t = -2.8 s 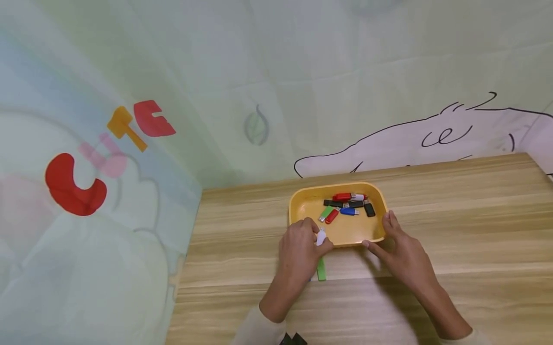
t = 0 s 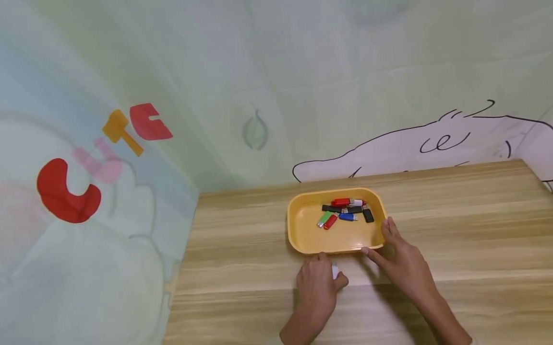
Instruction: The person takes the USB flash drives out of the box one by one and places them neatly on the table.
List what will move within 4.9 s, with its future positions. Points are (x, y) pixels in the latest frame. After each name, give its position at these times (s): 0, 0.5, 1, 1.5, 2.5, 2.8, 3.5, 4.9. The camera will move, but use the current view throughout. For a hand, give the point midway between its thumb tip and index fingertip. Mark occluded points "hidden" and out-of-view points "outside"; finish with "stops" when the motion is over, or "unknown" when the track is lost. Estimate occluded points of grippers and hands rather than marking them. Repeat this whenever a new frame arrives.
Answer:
left hand: (321, 270) (323, 270) (323, 269) (324, 270) (323, 269) (319, 272) (301, 256) (314, 222)

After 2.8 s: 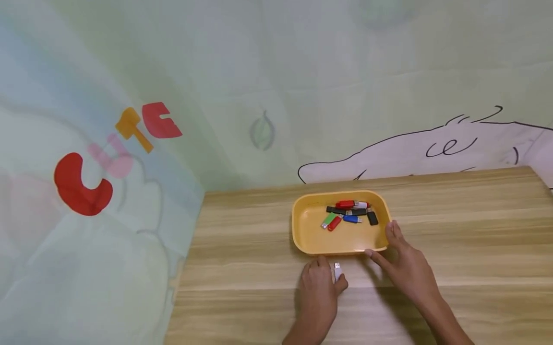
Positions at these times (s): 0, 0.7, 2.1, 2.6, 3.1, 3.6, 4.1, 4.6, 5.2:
left hand: (322, 272) (305, 255) (318, 222) (320, 219) (322, 216) (325, 218) stops

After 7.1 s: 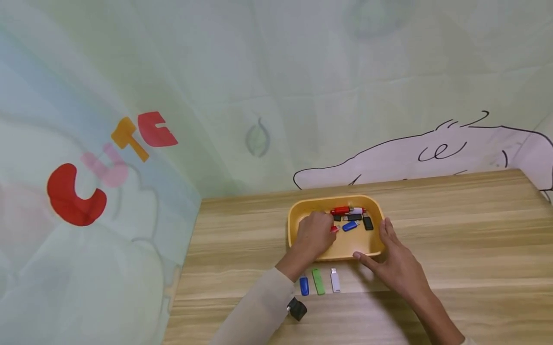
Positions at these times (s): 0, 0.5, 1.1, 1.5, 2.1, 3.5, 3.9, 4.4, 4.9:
red USB flash drive: (334, 229) (333, 229) (337, 231) (336, 231) (340, 236) (343, 257) (346, 262) (345, 272) (347, 274)
left hand: (321, 229) (322, 228) (325, 230) (326, 232) (330, 236) (334, 255) (335, 261) (335, 271) (336, 273)

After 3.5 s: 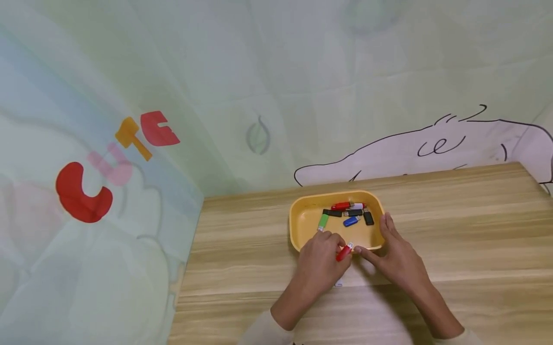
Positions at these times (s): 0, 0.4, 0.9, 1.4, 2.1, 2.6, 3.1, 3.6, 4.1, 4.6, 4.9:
red USB flash drive: (344, 252) (346, 257) (346, 266) (348, 269) (350, 269) (351, 268) stops
left hand: (335, 250) (335, 256) (336, 265) (337, 268) (337, 269) (338, 266) stops

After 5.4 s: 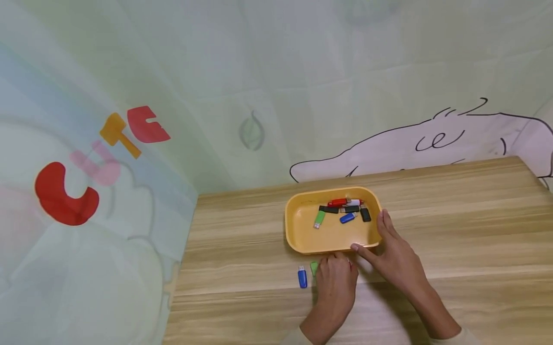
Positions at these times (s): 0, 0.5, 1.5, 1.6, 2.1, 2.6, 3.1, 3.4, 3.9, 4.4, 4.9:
left hand: (335, 261) (333, 260) (330, 263) (330, 263) (321, 252) (314, 240) (306, 232) (304, 227) (305, 225) (307, 222) (307, 221)

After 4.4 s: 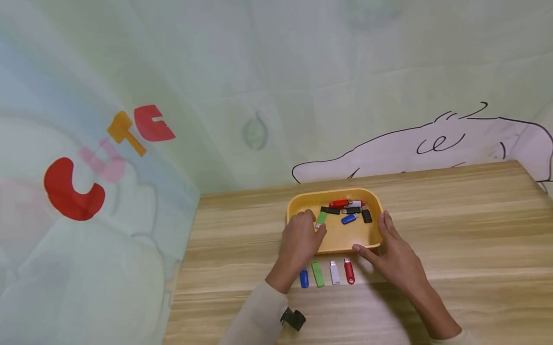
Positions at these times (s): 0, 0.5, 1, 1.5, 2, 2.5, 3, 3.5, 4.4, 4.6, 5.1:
left hand: (309, 222) (309, 221) (311, 222) (312, 222) (312, 221) (311, 222) (313, 223) (317, 224) (319, 225) (319, 226) (319, 231)

